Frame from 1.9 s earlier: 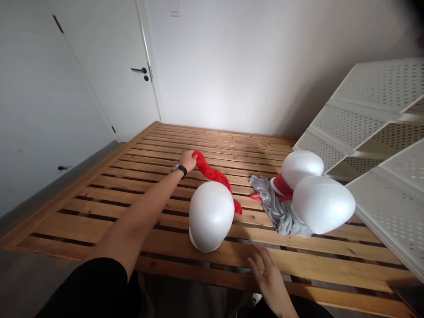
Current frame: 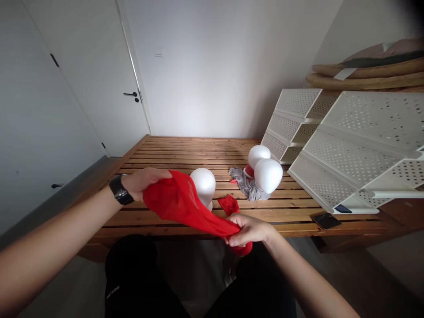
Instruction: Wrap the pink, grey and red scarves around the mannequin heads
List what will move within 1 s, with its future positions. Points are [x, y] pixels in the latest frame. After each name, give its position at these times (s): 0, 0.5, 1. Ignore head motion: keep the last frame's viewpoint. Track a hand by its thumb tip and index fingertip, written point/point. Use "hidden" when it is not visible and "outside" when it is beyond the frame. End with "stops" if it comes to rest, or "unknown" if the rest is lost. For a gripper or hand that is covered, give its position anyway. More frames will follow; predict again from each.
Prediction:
right hand: [232, 247]/[230, 244] [197, 221]/[186, 202] [229, 192]/[220, 192]

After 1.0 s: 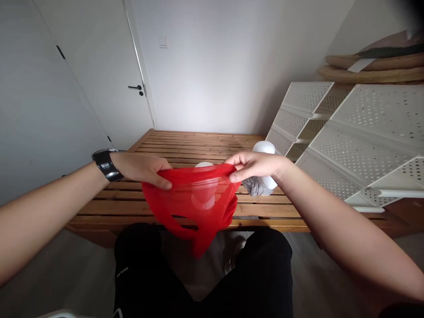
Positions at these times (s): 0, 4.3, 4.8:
red scarf: [195, 201] [221, 151] [221, 198]
left hand: [165, 182]/[172, 177] [156, 134]/[161, 137] [181, 194]/[185, 193]
right hand: [232, 182]/[223, 183] [235, 151]/[238, 156] [219, 193]/[222, 198]

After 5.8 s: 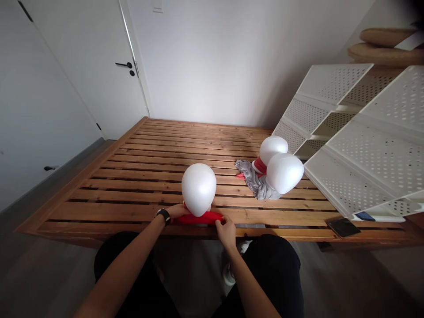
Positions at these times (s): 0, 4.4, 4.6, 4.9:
red scarf: [201, 218] [268, 204] [273, 211] [273, 211]
white mannequin head: [199, 189] [302, 204] [308, 207] [308, 207]
left hand: [197, 212]/[196, 211] [275, 225]/[277, 206] [256, 222]/[259, 207] [187, 223]/[188, 210]
right hand: [216, 220]/[217, 223] [285, 219]/[294, 212] [298, 235]/[328, 233] [244, 230]/[246, 216]

